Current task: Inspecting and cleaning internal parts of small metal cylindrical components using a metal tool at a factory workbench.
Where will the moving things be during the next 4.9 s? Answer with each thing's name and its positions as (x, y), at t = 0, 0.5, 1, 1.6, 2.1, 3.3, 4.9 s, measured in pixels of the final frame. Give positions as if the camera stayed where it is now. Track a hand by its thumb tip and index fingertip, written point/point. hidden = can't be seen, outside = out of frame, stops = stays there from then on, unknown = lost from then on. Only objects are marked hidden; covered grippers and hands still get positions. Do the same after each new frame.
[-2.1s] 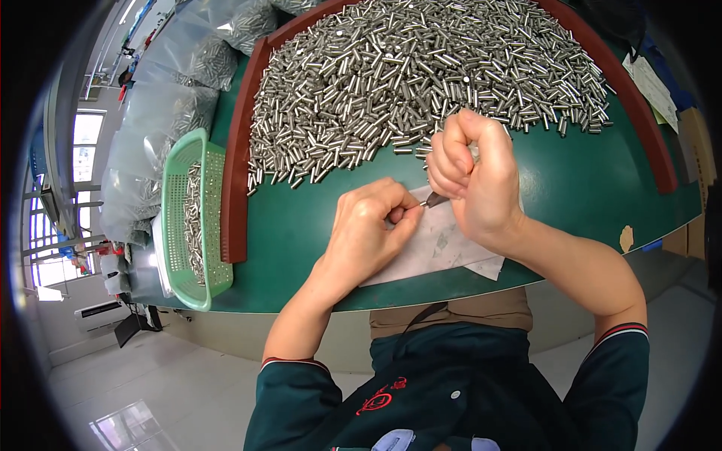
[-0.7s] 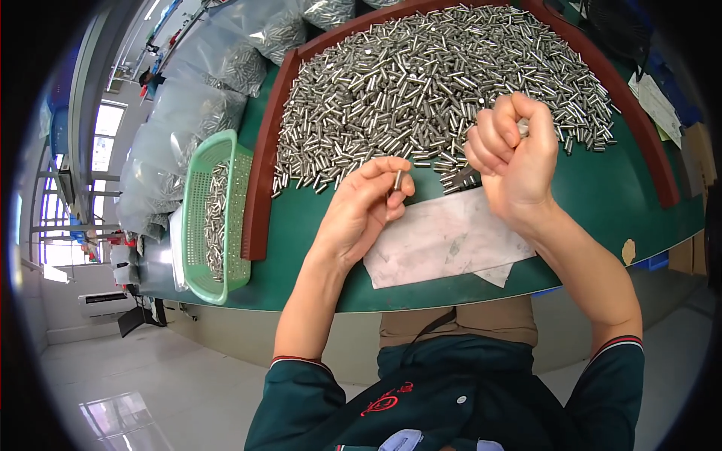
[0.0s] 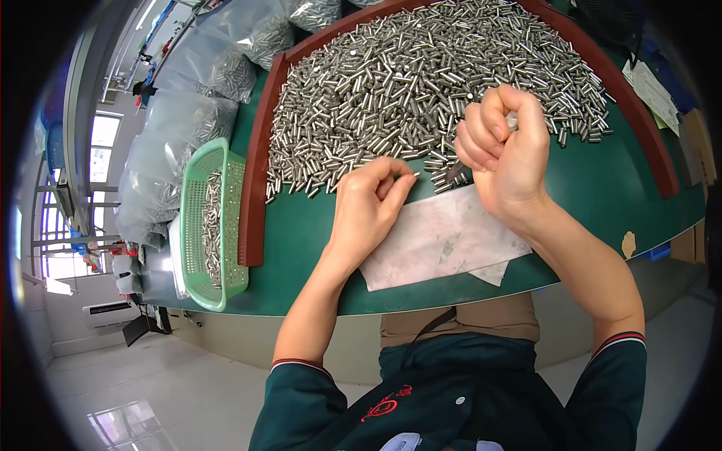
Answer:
metal scraping tool with dark blade: (457, 171) (442, 200) (441, 201) (440, 201) hidden (437, 200) (455, 174)
small steel cylinder: (413, 176) (426, 208) (427, 209) (426, 205) hidden hidden hidden
left hand: (404, 183)/(400, 179) (417, 213)/(412, 212) (418, 214)/(412, 212) (416, 211)/(408, 213) (371, 154)/(377, 158) (410, 212)/(404, 213) (392, 157)/(392, 164)
right hand: (498, 91)/(505, 135) (459, 131)/(471, 173) (462, 130)/(472, 173) (449, 128)/(460, 175) unknown

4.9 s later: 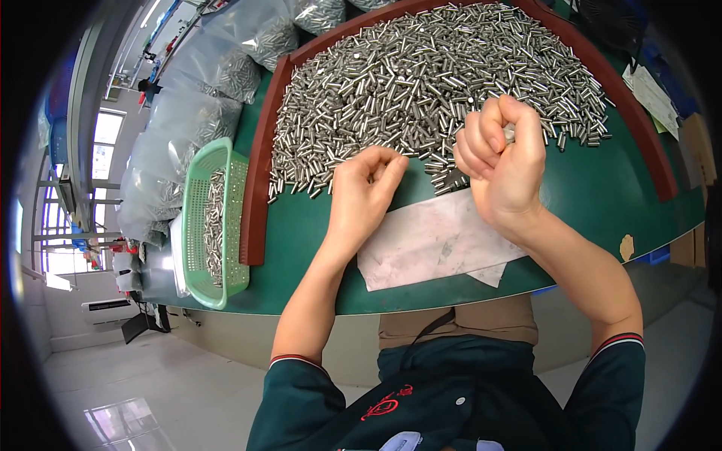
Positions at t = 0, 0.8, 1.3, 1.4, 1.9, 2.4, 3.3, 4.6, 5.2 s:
metal scraping tool with dark blade: (456, 178) (446, 203) (444, 204) (444, 204) (442, 205) (444, 198) (444, 197) (446, 204) (440, 208)
small steel cylinder: (400, 156) (430, 208) (431, 209) (431, 210) (432, 209) (358, 160) hidden hidden hidden
left hand: (395, 161)/(395, 167) (418, 214)/(411, 216) (417, 215)/(412, 217) (417, 215)/(412, 218) (420, 214)/(413, 217) (346, 161)/(356, 152) (393, 168)/(383, 167) (424, 223)/(413, 220) (418, 221)/(410, 221)
right hand: (500, 99)/(501, 145) (471, 129)/(478, 169) (465, 138)/(473, 177) (465, 139)/(473, 179) (453, 142)/(461, 190) (479, 123)/(486, 169) (475, 124)/(483, 163) (470, 126)/(479, 172) (463, 135)/(473, 177)

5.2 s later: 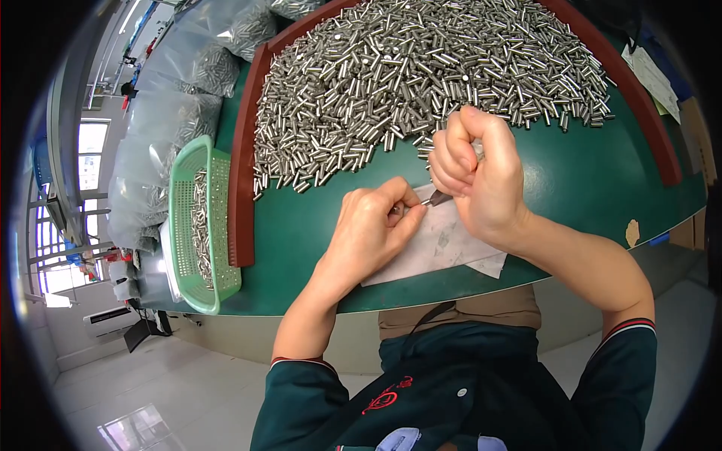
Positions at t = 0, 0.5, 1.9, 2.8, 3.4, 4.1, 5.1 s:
metal scraping tool with dark blade: (439, 197) (439, 197) (450, 175) (453, 178) (450, 190) (451, 195) (455, 170)
bunch of small steel cylinders: hidden hidden hidden (412, 200) (422, 199) (424, 204) (378, 155)
left hand: (414, 210)/(404, 210) (413, 209)/(405, 211) (365, 153)/(383, 136) (407, 208)/(403, 197) (410, 210)/(399, 203) (414, 214)/(407, 206) (379, 163)/(377, 155)
right hand: (461, 115)/(474, 162) (460, 115)/(472, 166) (484, 88)/(493, 140) (478, 95)/(487, 142) (461, 113)/(472, 159) (461, 107)/(476, 157) (486, 86)/(495, 134)

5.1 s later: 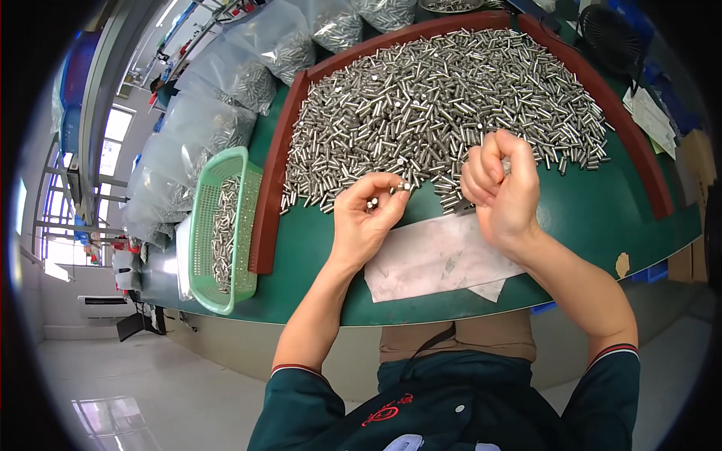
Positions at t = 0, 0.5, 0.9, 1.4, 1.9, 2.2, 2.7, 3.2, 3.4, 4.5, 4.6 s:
metal scraping tool with dark blade: (465, 204) (467, 205) (464, 207) (462, 207) (465, 205) (467, 204) (465, 205) (463, 204) (464, 205) (450, 221) (449, 223)
bunch of small steel cylinders: (400, 187) (412, 187) (413, 189) (403, 204) (402, 204) hidden hidden hidden hidden hidden hidden
small steel cylinder: hidden hidden hidden hidden hidden hidden hidden (418, 200) (423, 199) (437, 229) (437, 229)
left hand: (401, 194)/(400, 187) (409, 196)/(407, 188) (413, 197)/(414, 196) (396, 187)/(425, 197) (399, 186)/(416, 196) (264, 168)/(274, 166) (299, 171)/(297, 163) (409, 205)/(411, 199) (415, 204)/(414, 196) (426, 233)/(422, 230) (425, 234)/(421, 230)

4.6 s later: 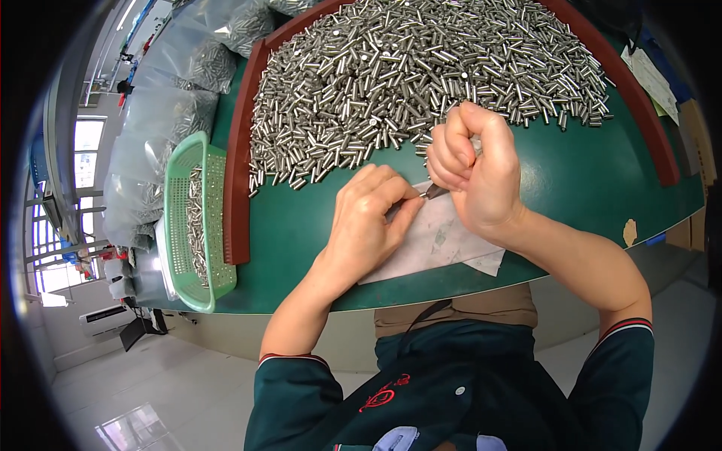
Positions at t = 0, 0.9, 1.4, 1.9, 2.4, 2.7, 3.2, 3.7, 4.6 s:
metal scraping tool with dark blade: (435, 191) (450, 163) (466, 135) (472, 132) (463, 146) (449, 175) (444, 184) (450, 172) (461, 150)
small steel cylinder: (422, 196) (419, 194) (385, 175) hidden hidden hidden hidden hidden hidden
small steel cylinder: hidden hidden hidden hidden hidden (414, 197) (413, 194) (396, 177) hidden
left hand: (409, 202)/(404, 199) (412, 201)/(406, 201) (374, 150)/(397, 168) (435, 178)/(437, 172) (410, 184)/(398, 183) (400, 202)/(393, 194) (404, 198)/(397, 196) (390, 172)/(399, 168) (427, 171)/(422, 159)
right hand: (460, 106)/(472, 157) (485, 81)/(494, 130) (516, 60)/(520, 104) (524, 51)/(524, 99) (512, 68)/(512, 110) (480, 93)/(489, 140) (465, 105)/(477, 151) unknown

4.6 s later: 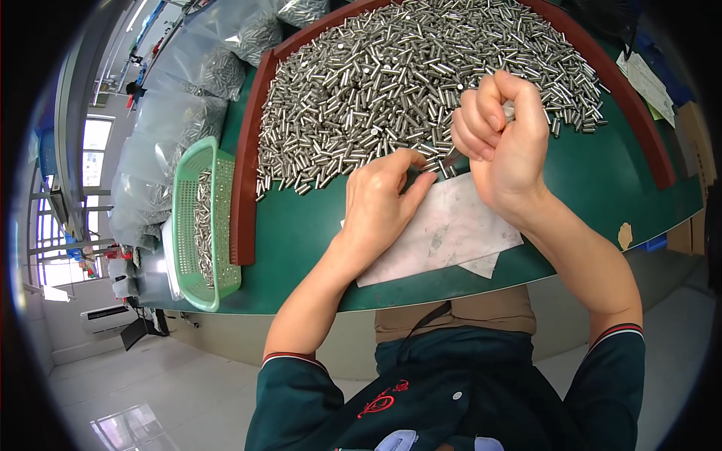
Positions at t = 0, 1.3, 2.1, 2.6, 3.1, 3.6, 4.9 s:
metal scraping tool with dark blade: (453, 157) (455, 165) (443, 181) (428, 197) (425, 198) (422, 200) (453, 154)
pair of small steel cylinders: hidden (391, 160) (408, 212) (410, 211) (411, 210) (416, 206) hidden
left hand: (425, 177)/(420, 166) (388, 166)/(388, 158) (399, 225)/(391, 217) (407, 218)/(403, 210) (407, 217)/(401, 213) (406, 217)/(397, 219) (416, 169)/(408, 162)
right hand: (495, 80)/(500, 123) (486, 79)/(493, 125) (463, 98)/(478, 143) (450, 122)/(460, 169) (445, 126)/(458, 169) (430, 134)/(443, 184) (495, 74)/(501, 117)

